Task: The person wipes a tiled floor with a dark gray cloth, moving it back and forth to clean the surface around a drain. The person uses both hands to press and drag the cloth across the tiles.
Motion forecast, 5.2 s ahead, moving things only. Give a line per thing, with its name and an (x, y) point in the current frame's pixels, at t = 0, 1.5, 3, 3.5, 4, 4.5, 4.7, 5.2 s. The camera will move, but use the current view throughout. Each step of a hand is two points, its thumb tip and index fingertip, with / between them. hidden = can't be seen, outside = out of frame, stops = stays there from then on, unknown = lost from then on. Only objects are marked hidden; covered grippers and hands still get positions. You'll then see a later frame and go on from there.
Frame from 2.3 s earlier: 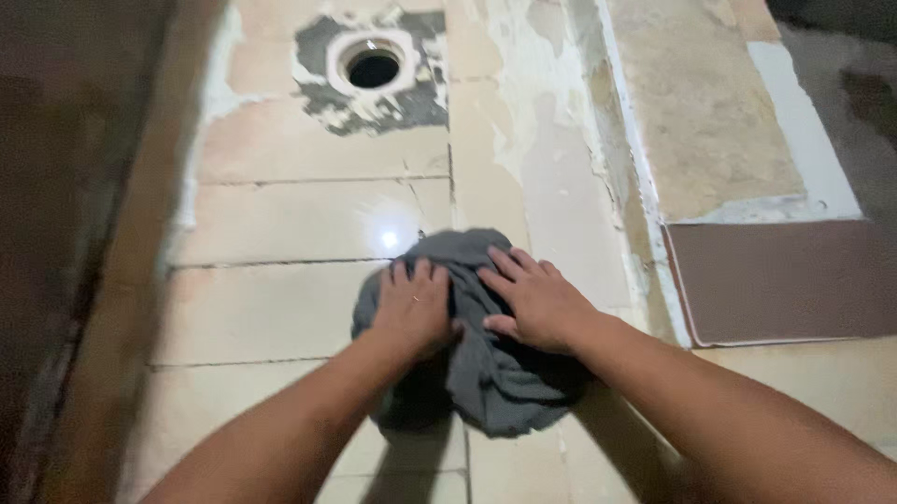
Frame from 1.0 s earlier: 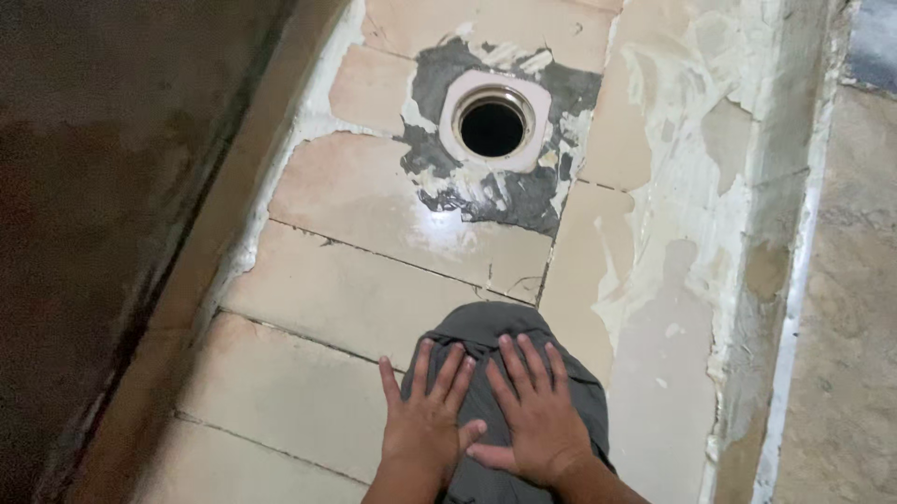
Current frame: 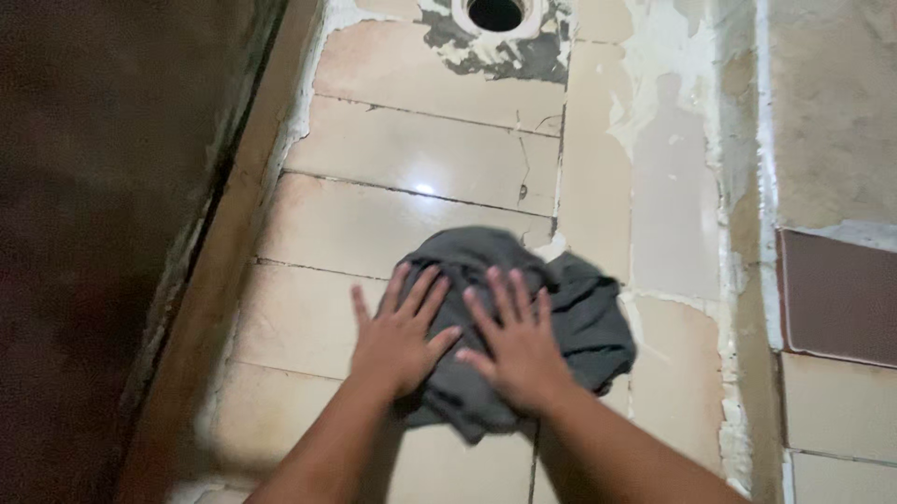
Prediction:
dark gray cloth: (502, 325) (398, 160) (612, 290) (500, 293) (338, 351) (519, 269) (611, 276) (558, 332)
left hand: (457, 333)/(442, 278) (395, 185)/(368, 143) (628, 359)/(605, 293) (457, 342)/(454, 295) (332, 430)/(303, 379) (558, 348)/(517, 286) (629, 358)/(612, 303) (496, 386)/(502, 354)
right hand: (459, 357)/(469, 292) (400, 194)/(404, 145) (610, 344)/(630, 292) (469, 355)/(488, 301) (373, 435)/(347, 388) (557, 318)/(548, 272) (626, 345)/(639, 298) (504, 417)/(529, 361)

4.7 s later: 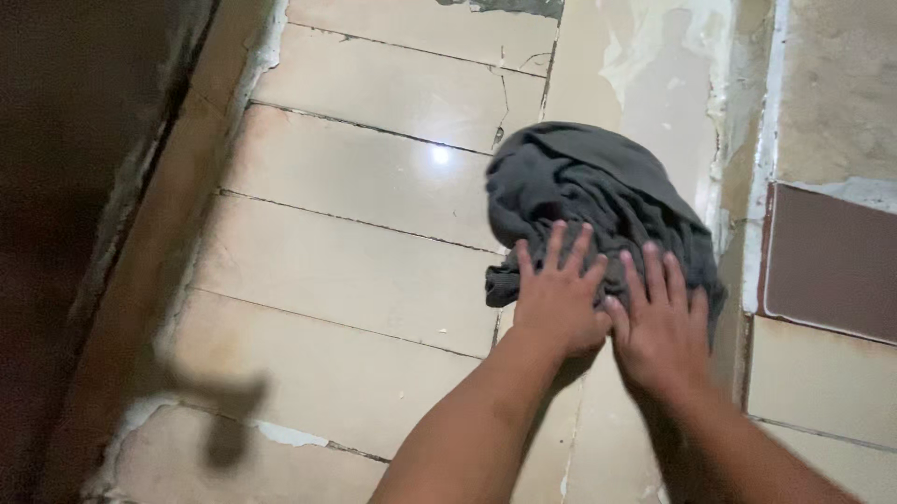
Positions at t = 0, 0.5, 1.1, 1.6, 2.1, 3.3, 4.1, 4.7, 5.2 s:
dark gray cloth: (600, 228) (537, 282) (306, 307) (479, 264) (557, 261) (595, 65) (591, 95) (584, 183) (550, 268)
left hand: (610, 312)/(600, 256) (469, 332)/(478, 301) (268, 421)/(265, 364) (512, 349)/(508, 295) (530, 345)/(542, 306) (604, 113)/(586, 57) (588, 155)/(576, 93) (572, 295)/(560, 209) (506, 346)/(519, 315)
right hand: (609, 300)/(628, 252) (477, 363)/(507, 311) (352, 422)/(311, 384) (589, 319)/(535, 275) (613, 360)/(612, 327) (593, 91)/(605, 53) (581, 135)/(604, 92) (581, 275)/(594, 209) (583, 346)/(564, 318)

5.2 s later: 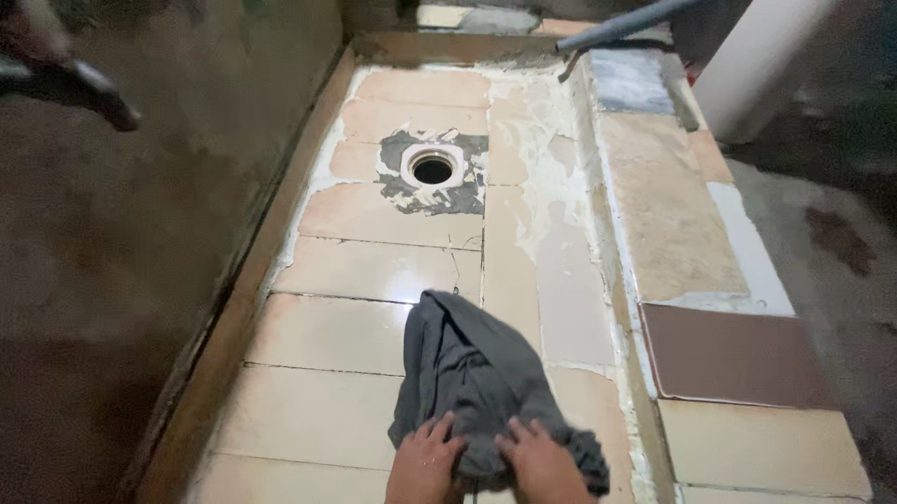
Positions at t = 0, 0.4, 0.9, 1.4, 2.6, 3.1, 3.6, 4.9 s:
dark gray cloth: (479, 396) (435, 435) (410, 427) (392, 353) (364, 263) (326, 298) (303, 436) (469, 361)
left hand: (451, 477)/(460, 445) (426, 478)/(428, 466) (366, 331)/(343, 303) (402, 365)/(385, 324) (369, 257)/(358, 234) (323, 318)/(310, 288) (307, 485)/(280, 442) (255, 472)/(233, 436)

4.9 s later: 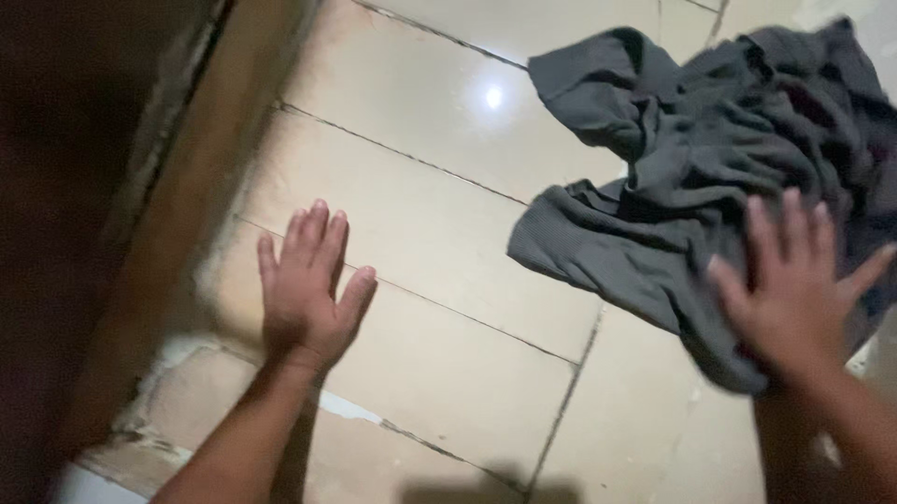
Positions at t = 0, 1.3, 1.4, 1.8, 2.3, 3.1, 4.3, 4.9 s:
dark gray cloth: (729, 189) (516, 137) (596, 128) (683, 208) (497, 212) (703, 213) (564, 55) (741, 206)
left hand: (371, 271)/(335, 213) (348, 277)/(307, 230) (348, 275)/(307, 229) (350, 270)/(310, 225) (350, 267)/(321, 223) (359, 259)/(325, 215) (356, 265)/(335, 229) (358, 250)/(325, 214)
right hand: (714, 264)/(757, 205) (527, 136)/(518, 89) (634, 122)/(640, 74) (656, 333)/(690, 274) (368, 280)/(370, 229) (600, 290)/(629, 246) (512, 48)/outside (621, 196)/(699, 131)

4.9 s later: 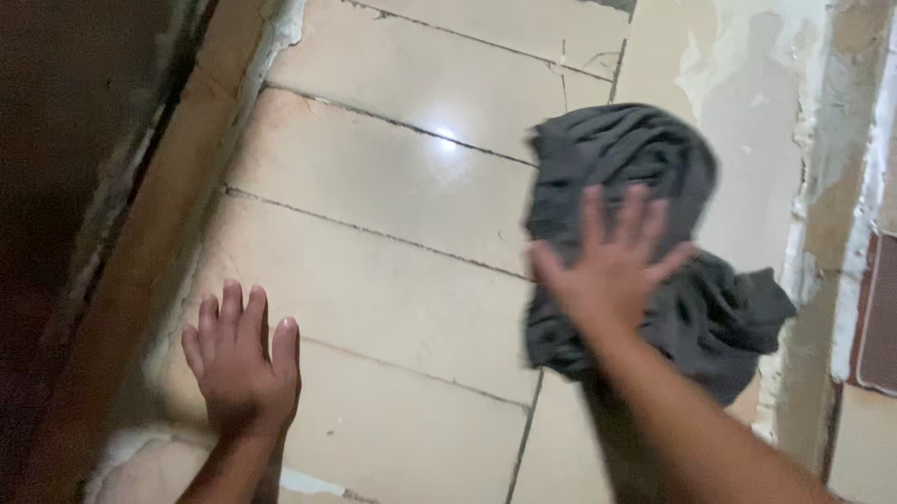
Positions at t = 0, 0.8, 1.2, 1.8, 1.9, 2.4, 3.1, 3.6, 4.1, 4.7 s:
dark gray cloth: (638, 252) (430, 266) (691, 124) (651, 148) (604, 147) (378, 181) (649, 202) (519, 235) (368, 195) (624, 178)
left hand: (291, 326)/(256, 292) (316, 209)/(301, 166) (308, 208)/(296, 170) (324, 205)/(303, 169) (326, 209)/(304, 173) (307, 214)/(283, 183) (296, 205)/(277, 181) (307, 209)/(276, 180) (300, 226)/(268, 195) (303, 212)/(274, 185)
right hand: (538, 251)/(593, 191) (429, 294)/(395, 261) (682, 108)/(695, 67) (578, 129)/(619, 94) (520, 122)/(558, 85) (330, 250)/(306, 202) (644, 253)/(656, 209) (420, 245)/(449, 191) (297, 235)/(274, 189) (613, 208)/(622, 163)

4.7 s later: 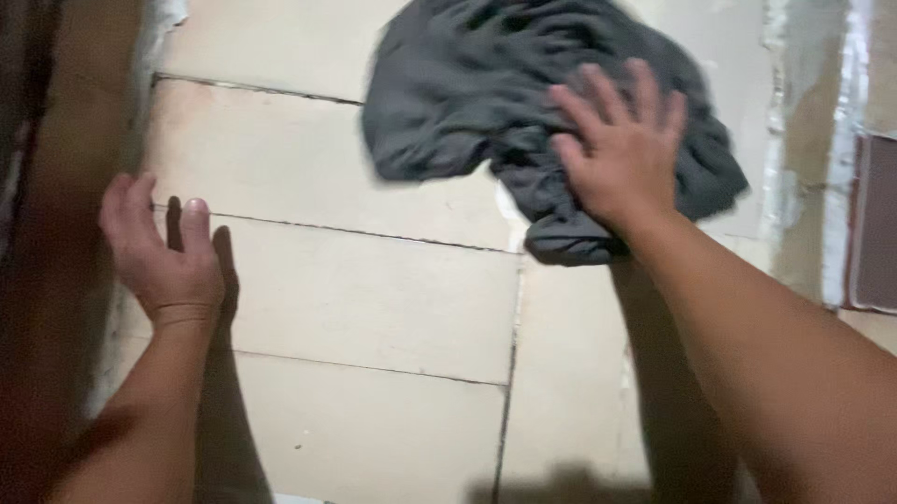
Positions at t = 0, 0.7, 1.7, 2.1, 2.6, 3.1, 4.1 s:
dark gray cloth: (558, 112) (527, 355) (624, 73) (659, 58) (643, 318) (421, 344) (490, 422)
left hand: (197, 212)/(153, 186) (466, 359)/(460, 298) (656, 59)/outside (662, 96)/outside (629, 384)/(631, 281) (368, 403)/(347, 313) outside/(472, 421)
right hand: (552, 149)/(553, 94) (425, 457)/(421, 406) (684, 16)/outside (701, 58)/(697, 13) (666, 350)/(674, 303) (414, 390)/(412, 326) (568, 491)/(520, 437)

